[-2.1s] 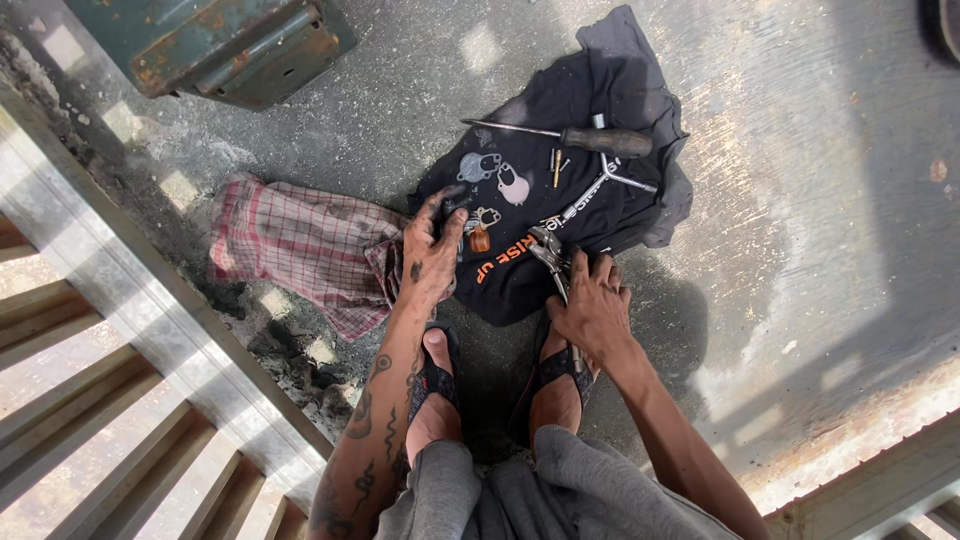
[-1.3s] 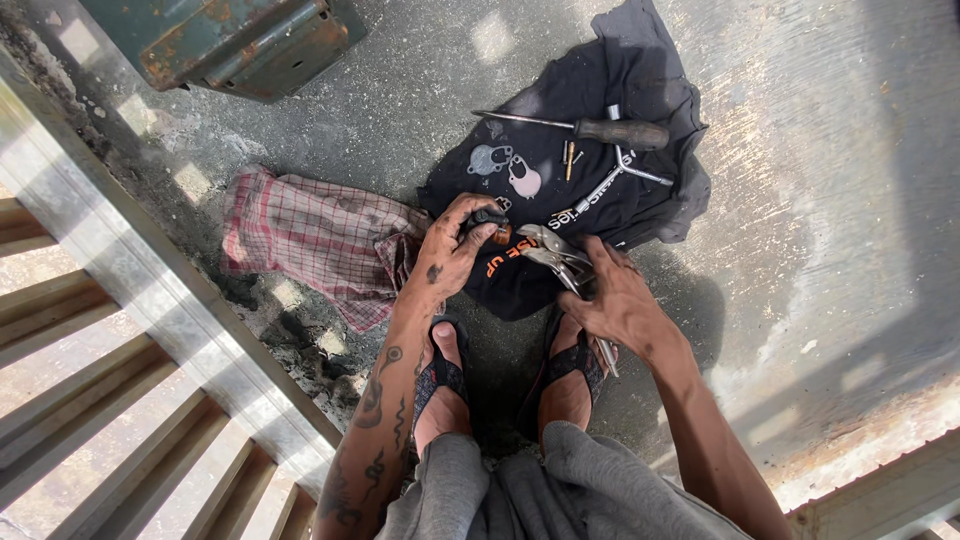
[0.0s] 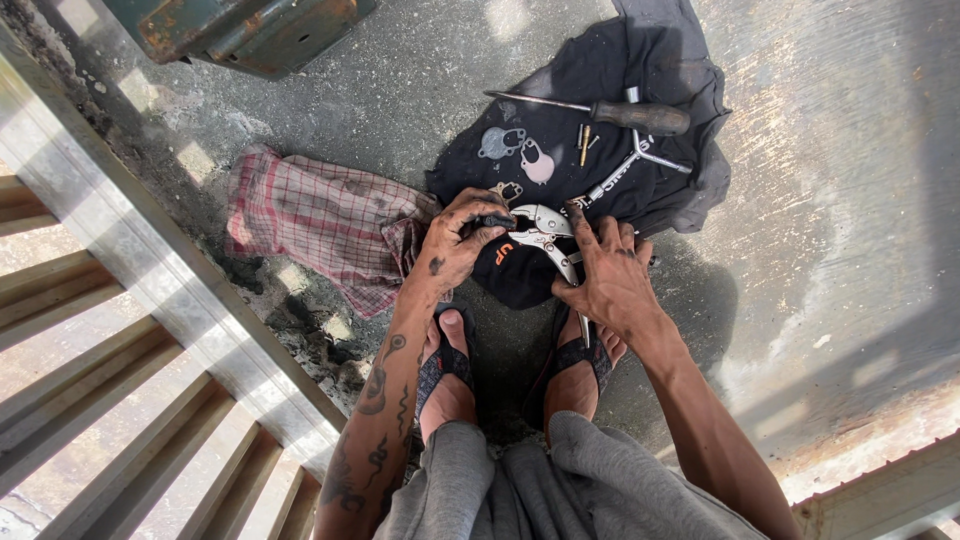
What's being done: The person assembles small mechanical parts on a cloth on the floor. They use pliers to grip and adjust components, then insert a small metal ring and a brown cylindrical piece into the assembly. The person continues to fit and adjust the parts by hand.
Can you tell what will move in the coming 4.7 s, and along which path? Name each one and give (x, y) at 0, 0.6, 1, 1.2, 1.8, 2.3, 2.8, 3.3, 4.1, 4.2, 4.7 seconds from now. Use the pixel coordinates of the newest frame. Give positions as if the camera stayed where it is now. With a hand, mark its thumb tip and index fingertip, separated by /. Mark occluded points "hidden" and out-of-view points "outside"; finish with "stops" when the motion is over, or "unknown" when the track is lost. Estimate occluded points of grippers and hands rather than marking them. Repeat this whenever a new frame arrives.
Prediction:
silver locking pliers: (558, 252) (558, 255) (557, 254) (557, 254) (555, 254) (556, 254) (555, 254) (555, 256) (598, 258) (606, 242) (551, 254)
small carburetor with orange-brown float: (490, 222) (491, 225) (491, 226) (492, 226) (491, 226) (491, 227) (490, 226) (495, 230) (471, 219) (473, 219) (492, 222)
left hand: (505, 224)/(510, 213) (507, 226)/(513, 214) (506, 226)/(512, 214) (507, 227)/(512, 215) (507, 227)/(512, 215) (507, 229)/(513, 217) (506, 228)/(512, 217) (510, 229)/(518, 218) (462, 193)/(460, 180) (466, 198)/(466, 185) (490, 210)/(494, 194)
right hand: (558, 290)/(573, 208) (558, 287)/(575, 209) (556, 288)/(573, 212) (553, 287)/(572, 213) (551, 289)/(570, 208) (555, 287)/(570, 209) (551, 283)/(570, 211) (552, 279)/(569, 218) (582, 273)/(602, 255) (584, 266)/(608, 269) (547, 276)/(556, 282)

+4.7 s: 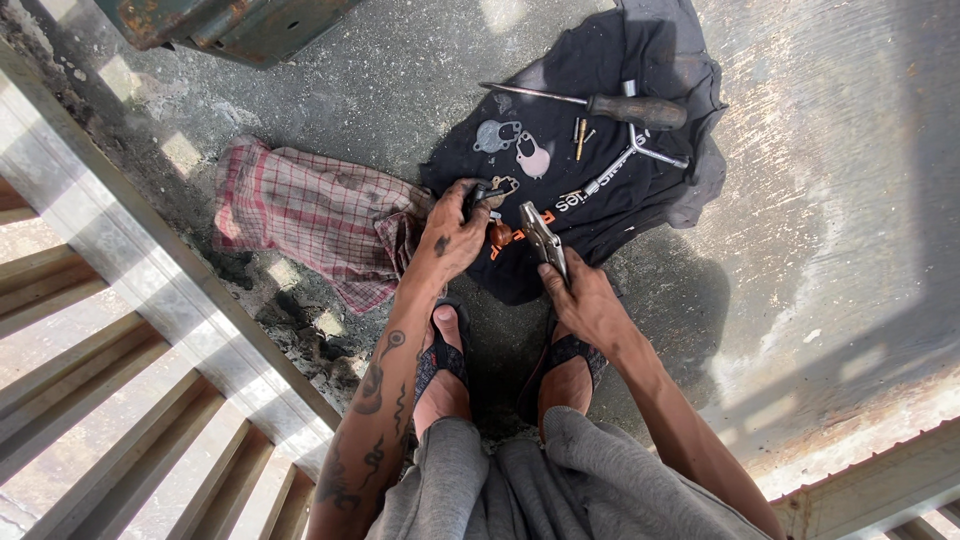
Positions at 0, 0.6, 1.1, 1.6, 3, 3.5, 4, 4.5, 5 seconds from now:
silver locking pliers: (547, 249) (541, 252) (532, 243) (529, 245) (531, 248) (539, 241) (517, 223) (510, 227) (523, 227)
left hand: (486, 203)/(490, 187) (471, 194)/(481, 183) (482, 201)/(492, 182) (482, 198)/(492, 183) (479, 196)/(482, 184) (479, 193)/(482, 186) (478, 187)/(483, 181) (478, 189)/(481, 184) (471, 192)/(478, 186)
right hand: (544, 270)/(552, 277) (562, 235)/(541, 288) (538, 268)/(546, 231) (545, 268)/(540, 228) (546, 270)/(539, 231) (533, 259)/(533, 262) (521, 250)/(539, 243) (520, 249)/(533, 238) (525, 251)/(541, 248)

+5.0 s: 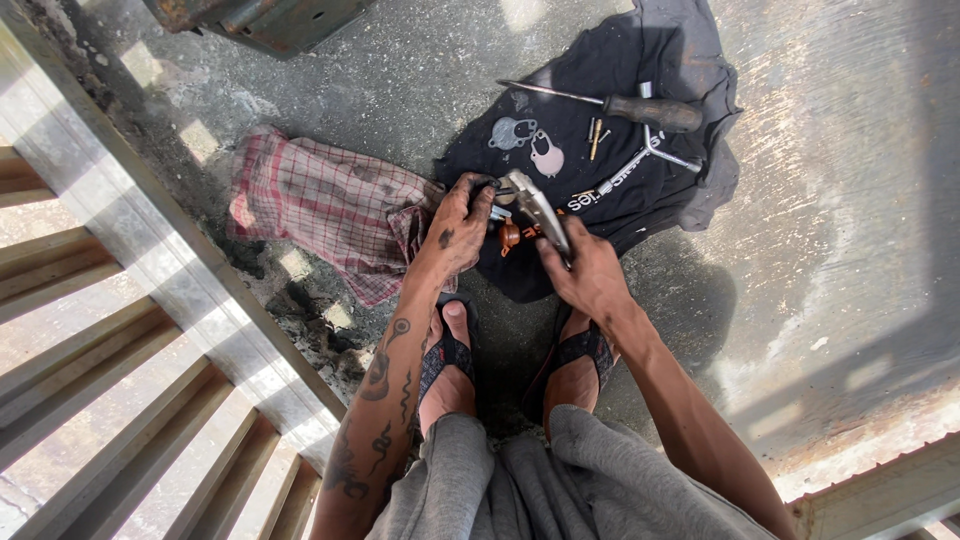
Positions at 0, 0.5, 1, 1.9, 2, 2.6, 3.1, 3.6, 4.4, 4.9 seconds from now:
silver locking pliers: (546, 219) (571, 224) (589, 233) (589, 233) (589, 233) (589, 233) (589, 233) (560, 228) stops
small carburetor with orange-brown float: (498, 214) (475, 221) (520, 172) (520, 156) (518, 157) (530, 176) (528, 195) (492, 199) (479, 208) (466, 226)
left hand: (487, 187)/(494, 182) (469, 218)/(473, 192) (502, 187)/(486, 147) (490, 137)/(503, 136) (493, 137)/(506, 136) (500, 156)/(507, 133) (498, 187)/(498, 154) (485, 201)/(485, 175) (464, 195)/(469, 160) (465, 195)/(467, 190)
right hand: (539, 248)/(555, 245) (566, 256)/(594, 239) (570, 223)/(622, 153) (538, 246)/(551, 193) (541, 243)/(590, 175) (540, 225)/(597, 172) (542, 222)/(563, 200) (563, 230)/(572, 230) (554, 256)/(578, 221) (557, 118)/(562, 72)

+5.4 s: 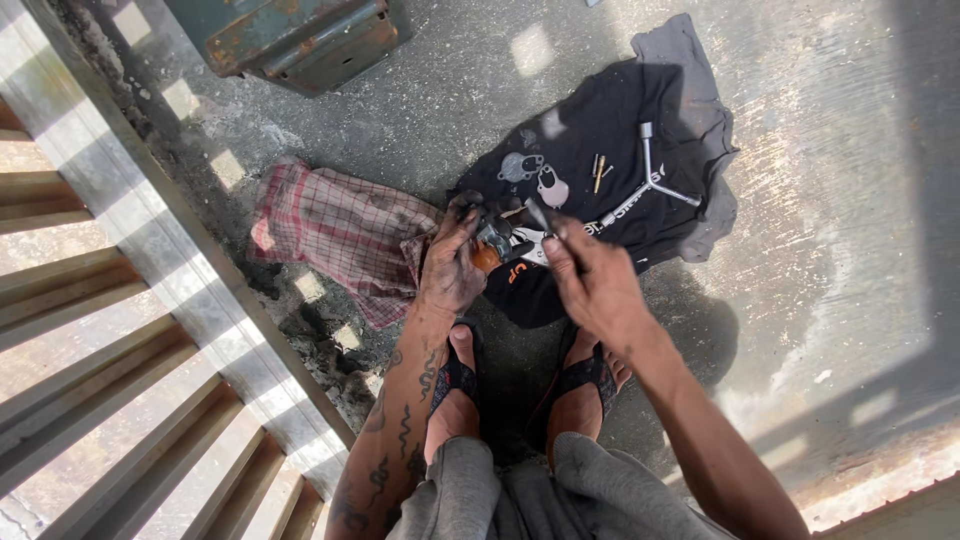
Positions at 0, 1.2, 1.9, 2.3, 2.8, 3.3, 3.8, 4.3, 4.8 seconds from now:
right hand: (551, 253)/(542, 233) (495, 257)/(506, 273) (495, 259)/(507, 273) (494, 255)/(507, 270) (508, 250)/(516, 271) (536, 236)/(536, 261) (515, 247)/(525, 263) stops

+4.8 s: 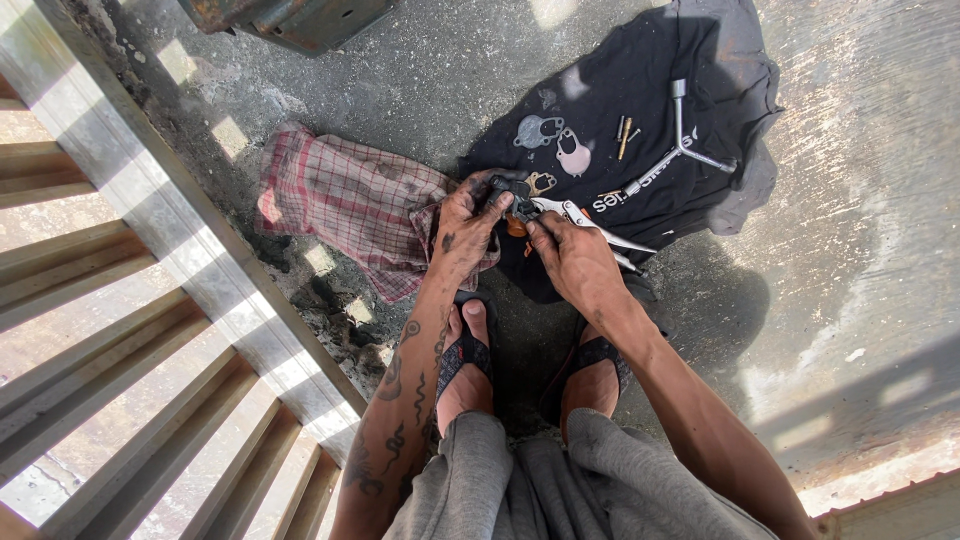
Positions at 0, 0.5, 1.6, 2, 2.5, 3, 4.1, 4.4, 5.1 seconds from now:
black-handled screwdriver: hidden (647, 289) (655, 307) (629, 282) (636, 283) (637, 283) (637, 283) (646, 282) (666, 307)

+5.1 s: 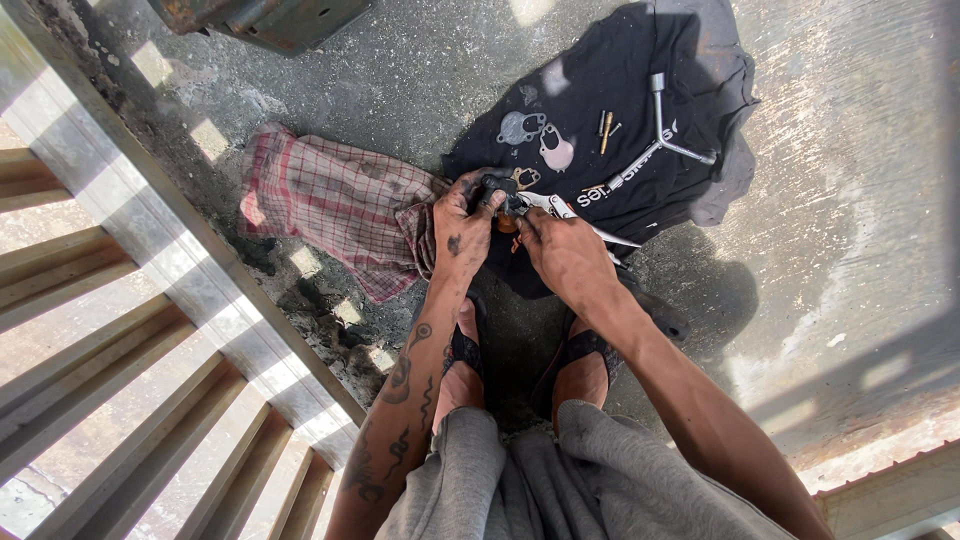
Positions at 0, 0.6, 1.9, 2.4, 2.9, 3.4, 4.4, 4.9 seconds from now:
silver locking pliers: (567, 214) (567, 214) (575, 216) (591, 240) (545, 245) (544, 248) (536, 240) (541, 235)
small carburetor with orange-brown float: (506, 202) (481, 208) (475, 178) (463, 176) (467, 178) (472, 179) (486, 177) (492, 181)
black-handled screwdriver: (638, 294) (595, 240) stops
left hand: (501, 189)/(501, 172) (476, 182)/(464, 183) (485, 178)/(474, 159) (467, 176)/(455, 157) (474, 177)/(463, 160) (476, 177)/(464, 159) (490, 186)/(483, 158) (500, 191)/(496, 165)
right hand: (520, 222)/(531, 229) (552, 181)/(562, 179) (583, 232)/(589, 216) (590, 220)/(576, 239) (527, 265)/(548, 292) (535, 277)/(556, 301) (521, 273)/(517, 261) (523, 254)/(522, 264)

